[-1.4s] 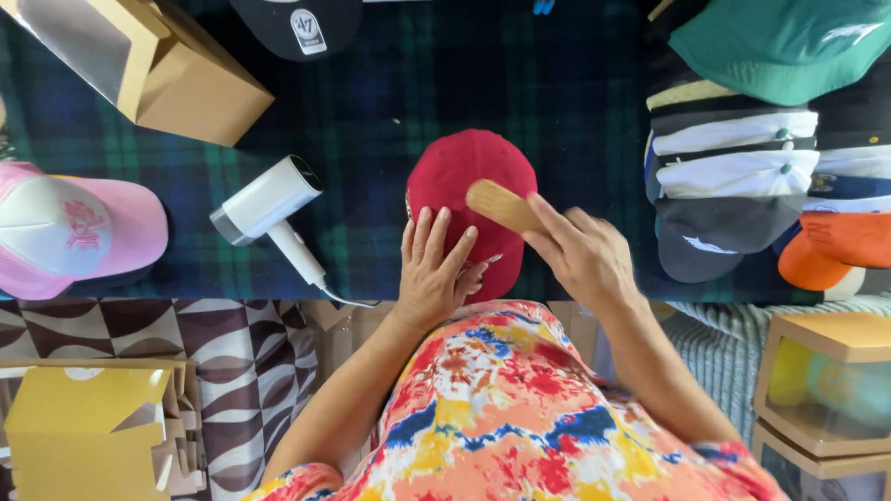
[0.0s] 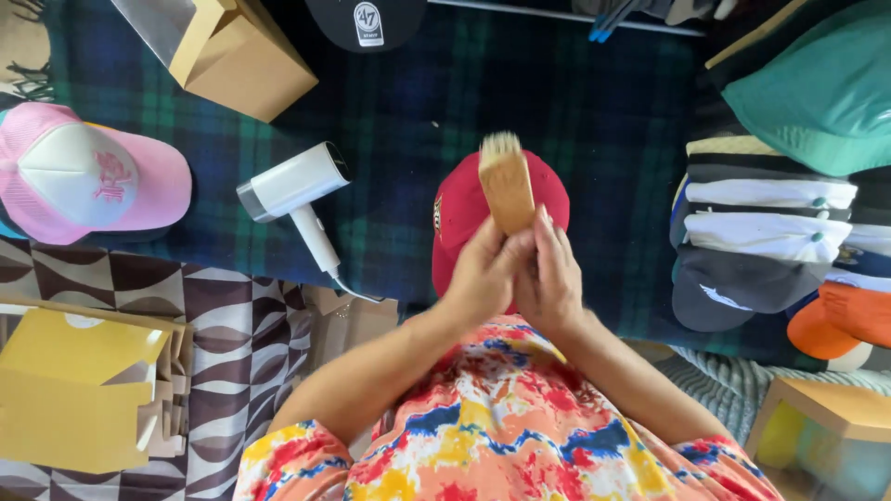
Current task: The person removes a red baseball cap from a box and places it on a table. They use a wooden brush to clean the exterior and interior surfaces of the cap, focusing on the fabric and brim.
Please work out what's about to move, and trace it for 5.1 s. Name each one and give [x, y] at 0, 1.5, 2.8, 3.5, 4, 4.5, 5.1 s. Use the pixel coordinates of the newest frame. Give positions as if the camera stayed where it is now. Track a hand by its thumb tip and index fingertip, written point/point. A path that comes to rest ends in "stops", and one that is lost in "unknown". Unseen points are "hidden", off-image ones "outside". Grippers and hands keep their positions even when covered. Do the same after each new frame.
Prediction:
wooden brush: [507, 192] [539, 186] [530, 194] [469, 186] [432, 209] [416, 232] [431, 212]
left hand: [528, 230]/[534, 208] [518, 178]/[479, 179] [495, 196]/[467, 192] [448, 219]/[432, 229] [422, 251]/[422, 258] [413, 262]/[408, 280] [420, 246]/[420, 258]
right hand: [521, 247]/[534, 215] [489, 261]/[493, 256] [490, 265]/[490, 256] [495, 255]/[499, 248] [514, 227]/[527, 201] [523, 226]/[526, 199] [531, 224]/[531, 200]

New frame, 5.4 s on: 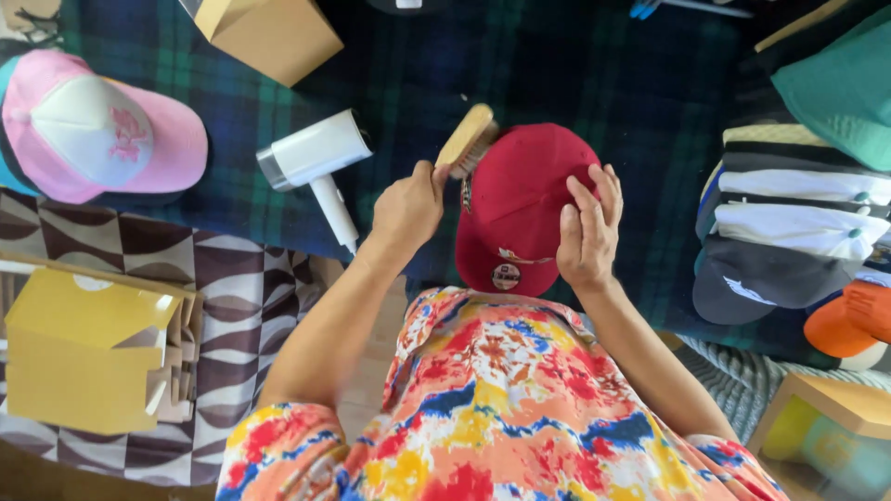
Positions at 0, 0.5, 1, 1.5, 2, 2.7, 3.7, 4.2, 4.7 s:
wooden brush: [464, 145] [493, 168] [581, 158] [610, 94] [556, 164] [621, 185] [536, 252] [594, 247] [578, 243]
red baseball cap: [526, 206] [525, 205] [529, 204] [539, 207] [533, 192] [548, 200] [528, 206] stops
left hand: [452, 172]/[437, 189] [460, 195]/[450, 202] [550, 131]/[512, 148] [567, 145]/[550, 145] [536, 242]/[542, 225] [535, 246]/[541, 226] [471, 256]/[471, 248] stops
right hand: [571, 209]/[571, 183] [569, 210]/[570, 187] [573, 211]/[585, 193] [583, 200]/[601, 168] [591, 193]/[593, 171] [633, 210]/[637, 191] [560, 278]/[578, 285] [595, 280]/[578, 288] [582, 281]/[588, 275]

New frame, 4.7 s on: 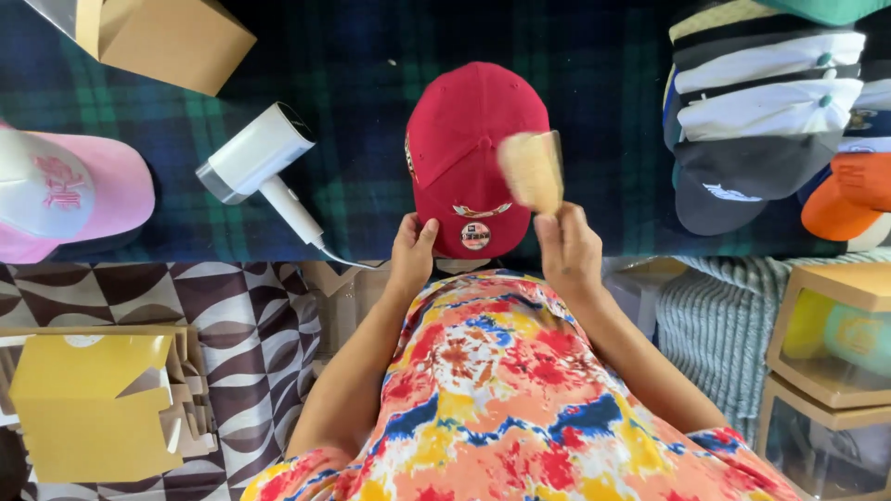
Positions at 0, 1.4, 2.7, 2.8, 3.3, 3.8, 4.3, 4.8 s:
wooden brush: [535, 175] [575, 200] [567, 214] [553, 198] [549, 228] [546, 241] [562, 238] [547, 204]
left hand: [433, 218]/[436, 216] [430, 216]/[432, 215] [457, 234]/[434, 227] stops
right hand: [547, 214]/[553, 206] [581, 233]/[588, 237] [586, 223]/[601, 227] [575, 221]/[586, 225] [570, 232]/[584, 234] [572, 245]/[583, 250] [578, 251]/[596, 257] [572, 218]/[595, 225]

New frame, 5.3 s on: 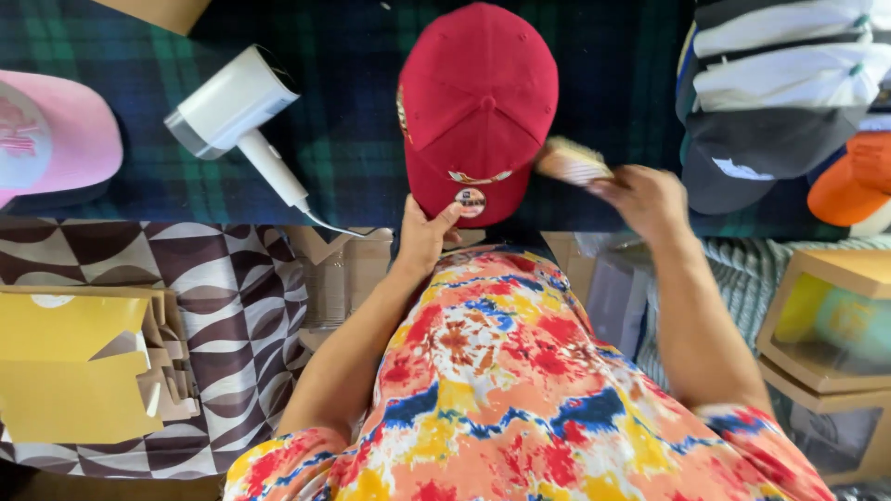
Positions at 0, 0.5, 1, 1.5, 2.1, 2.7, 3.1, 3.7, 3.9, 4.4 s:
wooden brush: [576, 166] [644, 115] [549, 185] [569, 104] [577, 106] [479, 165] [432, 184] [477, 223] [447, 186] [339, 145]
left hand: [456, 201]/[433, 190] [458, 202]/[438, 190] [459, 202]/[438, 191] [459, 201]/[438, 191] [430, 211]/[421, 212] [454, 212]/[448, 208] [410, 220]/[397, 209] [425, 232]/[430, 222] [414, 209]/[400, 200] [328, 181]/[328, 178]
right hand: [582, 191]/[600, 187] [638, 150]/[670, 169] [574, 192]/[598, 182] [572, 147]/[557, 169] [577, 163]/[569, 161] [520, 47]/[508, 31] [465, 18]/[461, 2] stops

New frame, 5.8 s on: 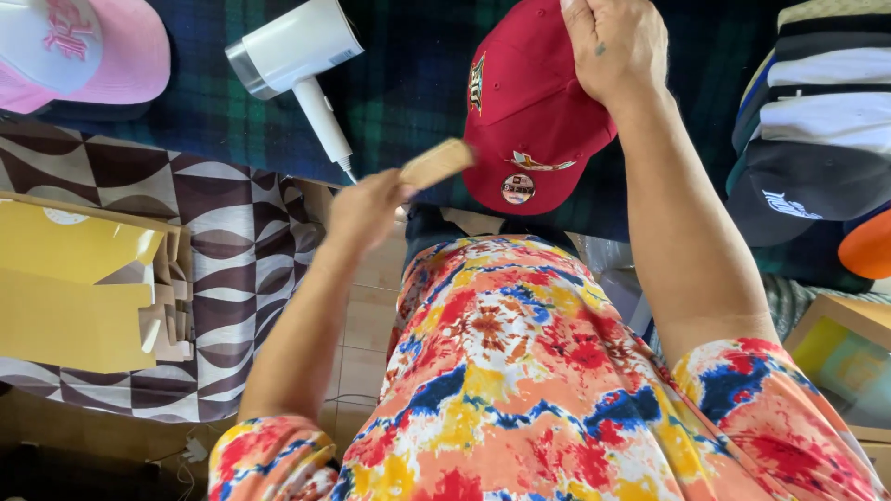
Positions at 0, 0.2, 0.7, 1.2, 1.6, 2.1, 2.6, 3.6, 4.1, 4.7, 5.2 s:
wooden brush: [433, 167] [486, 216] [374, 145] [581, 223] [613, 193] [653, 187] [550, 191] outside outside outside outside
red baseball cap: [537, 106] [533, 103] [546, 97] [555, 100] [548, 104] [548, 93] [551, 96] [559, 86] [546, 112] [569, 73] [577, 68]
left hand: [415, 192]/[406, 188] [447, 217]/[440, 218] [402, 185]/[397, 190] [501, 193]/[467, 172] [511, 187]/[485, 170] [511, 187]/[490, 171] [512, 187]/[496, 171] [557, 171]/[568, 144] [480, 179]/[484, 173] [595, 143]/[609, 129] [590, 139]/[609, 130]
right hand: outside/[571, 3] outside/[570, 0] [552, 116]/[549, 101] [598, 258]/[600, 259] [616, 218]/[619, 224] [648, 217]/[663, 223] [585, 210]/[604, 203] [677, 25]/[673, 33] [649, 16]/[641, 10] outside outside/[623, 16]

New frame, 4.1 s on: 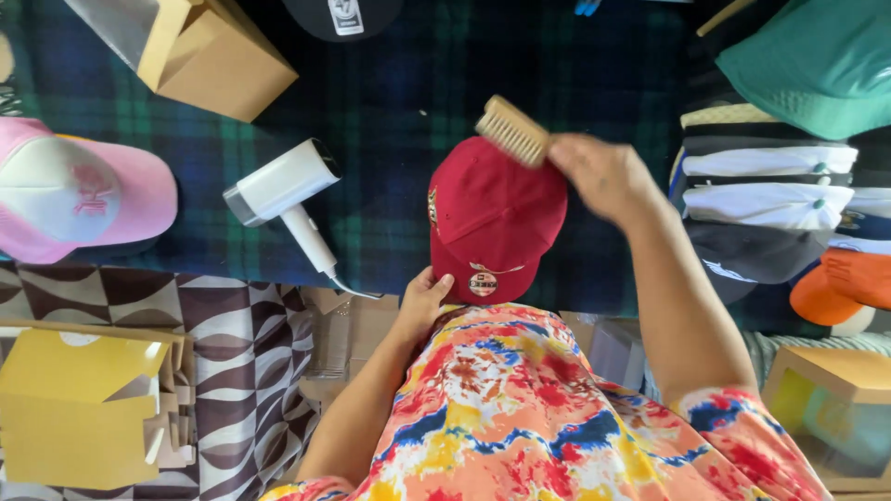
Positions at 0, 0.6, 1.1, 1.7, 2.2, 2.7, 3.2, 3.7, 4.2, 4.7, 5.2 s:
wooden brush: [517, 134] [498, 120] [522, 134] [521, 182] [560, 176] [536, 173] [520, 199] [466, 109] [407, 178] [403, 209] [421, 208]
left hand: [447, 275]/[451, 268] [526, 259]/[535, 247] [520, 258]/[535, 248] [532, 260]/[540, 245] [529, 259]/[538, 247] [544, 228]/[534, 218] [486, 179]/[451, 185] [444, 136]/[424, 145] [399, 197]/[388, 216] [395, 240]/[398, 260] [409, 247]/[415, 263]
right hand: [553, 158]/[549, 149] [531, 128]/[528, 123] [542, 136]/[543, 142] [557, 204]/[560, 173] [590, 209]/[583, 198] [541, 242]/[543, 212] [495, 256]/[491, 243] stops

